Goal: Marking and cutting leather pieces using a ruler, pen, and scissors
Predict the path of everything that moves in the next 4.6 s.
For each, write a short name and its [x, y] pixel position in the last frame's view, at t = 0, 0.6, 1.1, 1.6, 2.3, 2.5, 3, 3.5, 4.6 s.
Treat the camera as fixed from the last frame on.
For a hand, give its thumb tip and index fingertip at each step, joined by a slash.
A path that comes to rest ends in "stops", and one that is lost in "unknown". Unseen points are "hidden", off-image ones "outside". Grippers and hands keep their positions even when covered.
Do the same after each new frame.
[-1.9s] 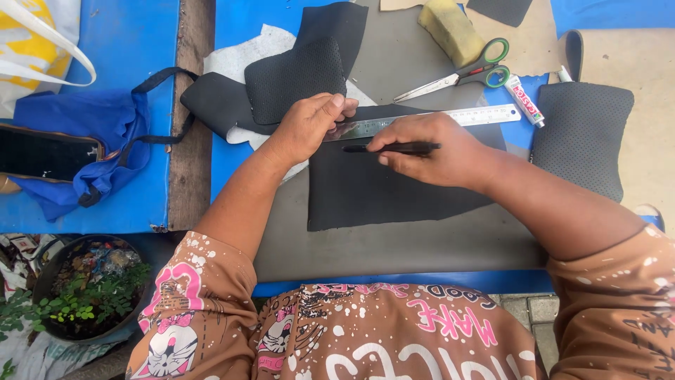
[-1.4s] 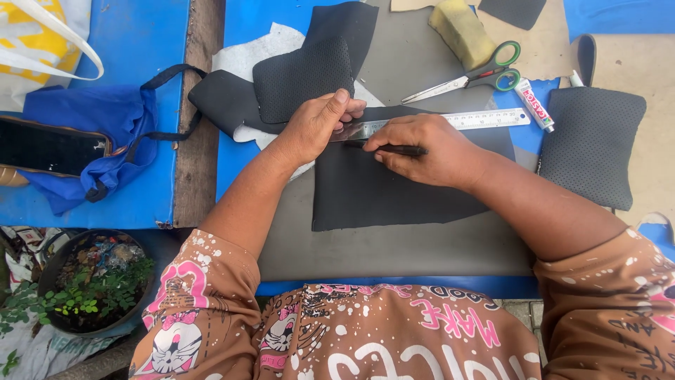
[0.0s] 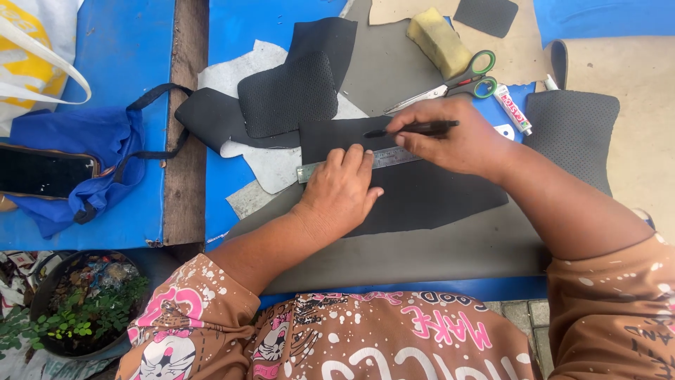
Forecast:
steel ruler: [404, 154] [447, 145] [408, 154] [408, 153] [397, 156] [390, 158] [408, 153] stops
black pen: [412, 129] [351, 145] [511, 109] [556, 110] [478, 147] [411, 166] [345, 184] [460, 163] [566, 142]
left hand: [377, 188]/[367, 157] [385, 222]/[370, 171] [366, 186]/[367, 174] [344, 161]/[365, 161] [342, 151]/[359, 142] [333, 138]/[349, 134] [331, 148]/[347, 142] [336, 153]/[355, 155] [347, 158]/[361, 155]
right hand: [399, 138]/[392, 131] [335, 159]/[326, 153] [494, 122]/[479, 121] [540, 121]/[528, 117] [462, 159]/[460, 151] [401, 177]/[392, 168] [334, 191]/[324, 183] [452, 174]/[444, 165] [543, 151]/[540, 142]

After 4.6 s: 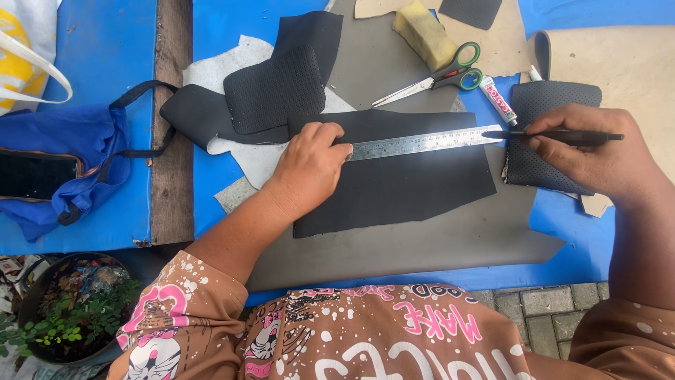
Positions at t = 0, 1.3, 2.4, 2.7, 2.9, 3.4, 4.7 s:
steel ruler: [397, 147] [394, 151] [451, 146] [394, 153] [396, 153] [395, 151] [387, 148]
black pen: [553, 135] [513, 111] [321, 133] [379, 121] [459, 112] [538, 111] [448, 156]
left hand: [338, 156]/[352, 152] [382, 219]/[382, 172] [381, 212]/[375, 169] [383, 212]/[377, 169] [384, 214]/[372, 170] [381, 210]/[372, 171] [315, 150]/[330, 149]
right hand: [531, 145]/[528, 136] [496, 121]/[488, 117] [314, 143]/[308, 137] [370, 134]/[364, 128] [448, 122]/[439, 123] [525, 117]/[516, 116] [438, 165]/[432, 158]

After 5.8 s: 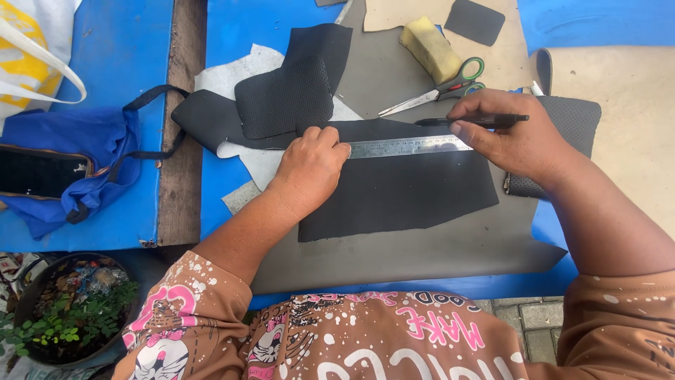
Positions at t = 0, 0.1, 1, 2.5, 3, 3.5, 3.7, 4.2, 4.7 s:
black pen: [471, 120] [456, 114] [391, 122] [429, 111] [340, 126] [516, 107] [534, 105] [498, 114] [463, 141]
left hand: [326, 156]/[332, 163] [330, 158]/[337, 161] [385, 211]/[373, 162] [385, 200]/[375, 158] [382, 200]/[373, 157] [384, 203]/[372, 152] [383, 202]/[372, 152] [358, 164]/[369, 150] [355, 154]/[367, 151]
right hand: [456, 127]/[453, 120] [439, 122]/[436, 113] [380, 131]/[377, 125] [413, 123]/[413, 109] [334, 130]/[329, 127] [507, 114]/[495, 114] [528, 112]/[515, 113] [472, 126]/[477, 119] [448, 154]/[446, 146]

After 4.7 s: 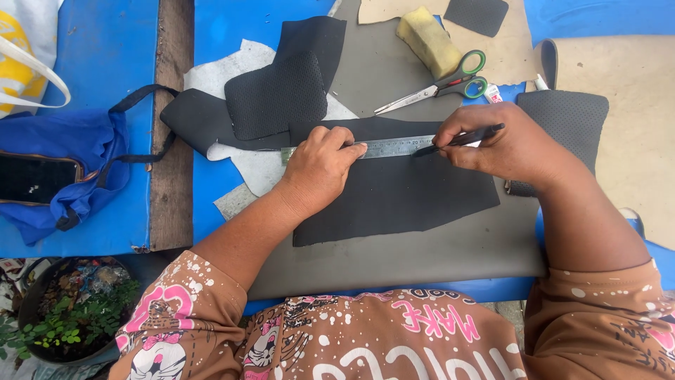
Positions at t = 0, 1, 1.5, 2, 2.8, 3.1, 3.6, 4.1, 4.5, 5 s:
black pen: [460, 140] [526, 114] [330, 166] [451, 149] [500, 29] [400, 121] [348, 168] [442, 136] [509, 119] [513, 93]
left hand: [349, 153]/[361, 151] [334, 145]/[345, 133] [308, 147]/[316, 140] [306, 147]/[317, 140] [309, 146]/[319, 138] [306, 147]/[317, 141] [308, 146]/[316, 138] [307, 146]/[319, 139] [308, 146]/[318, 138] [324, 154]/[331, 139]
right hand: [444, 154]/[442, 146] [495, 132]/[501, 121] [325, 176]/[317, 167] [442, 157]/[437, 151] [471, 39]/[477, 24] [389, 126]/[387, 115] [344, 175]/[338, 166] [437, 148]/[427, 144] [503, 130]/[491, 128] [499, 106]/[494, 99]

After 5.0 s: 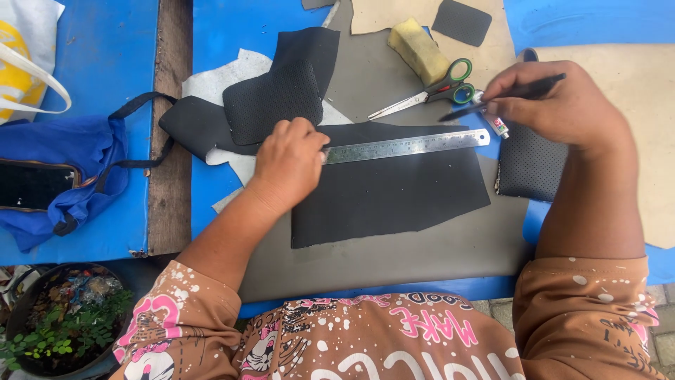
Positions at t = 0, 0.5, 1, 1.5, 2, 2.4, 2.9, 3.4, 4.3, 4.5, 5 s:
steel ruler: [384, 149] [400, 165] [397, 166] [396, 165] [393, 165] [397, 165] [396, 165] [396, 165] [385, 143] stops
black pen: [502, 97] [361, 147] [421, 134] [506, 114] [430, 106] [333, 150] [500, 123] [531, 117] [457, 135] [501, 122] [512, 120]
left hand: [323, 157]/[330, 143] [388, 235]/[388, 179] [388, 224]/[384, 178] [384, 217]/[379, 172] [386, 220]/[379, 175] [384, 220]/[379, 177] [383, 217]/[378, 177] [343, 168]/[347, 169] [333, 150]/[346, 144] stops
right hand: [489, 109]/[484, 103] [352, 156]/[348, 141] [414, 140]/[410, 138] [503, 124]/[490, 122] [424, 115]/[420, 106] [328, 161]/[322, 152] [493, 128]/[485, 130] [525, 124]/[515, 126] [450, 144]/[442, 141] [493, 130]/[486, 128] [499, 127]/[491, 124]

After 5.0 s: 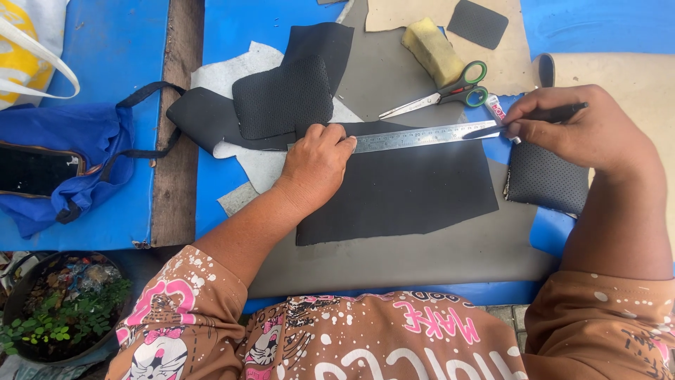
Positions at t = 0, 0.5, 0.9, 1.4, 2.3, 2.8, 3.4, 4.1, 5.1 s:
steel ruler: [393, 139] [394, 140] [394, 139] [392, 140] [395, 139] [395, 139] [403, 150] [399, 152] [397, 154]
black pen: [525, 121] [464, 139] [537, 124] [403, 159] [450, 152] [510, 119] [368, 137] [495, 114] [451, 124]
left hand: [339, 146]/[354, 139] [337, 145]/[349, 147] [337, 146]/[352, 143] [327, 108]/[337, 126] [343, 127]/[333, 140] [377, 178]/[372, 142] [396, 221]/[395, 172] [367, 172]/[377, 161] [382, 192]/[377, 165]
right hand: [512, 128]/[504, 125] [459, 149]/[451, 145] [529, 132]/[517, 127] [404, 171]/[393, 157] [453, 166]/[433, 154] [499, 127]/[491, 120] [363, 145]/[358, 134] [495, 117]/[481, 119] [443, 128]/[436, 130]

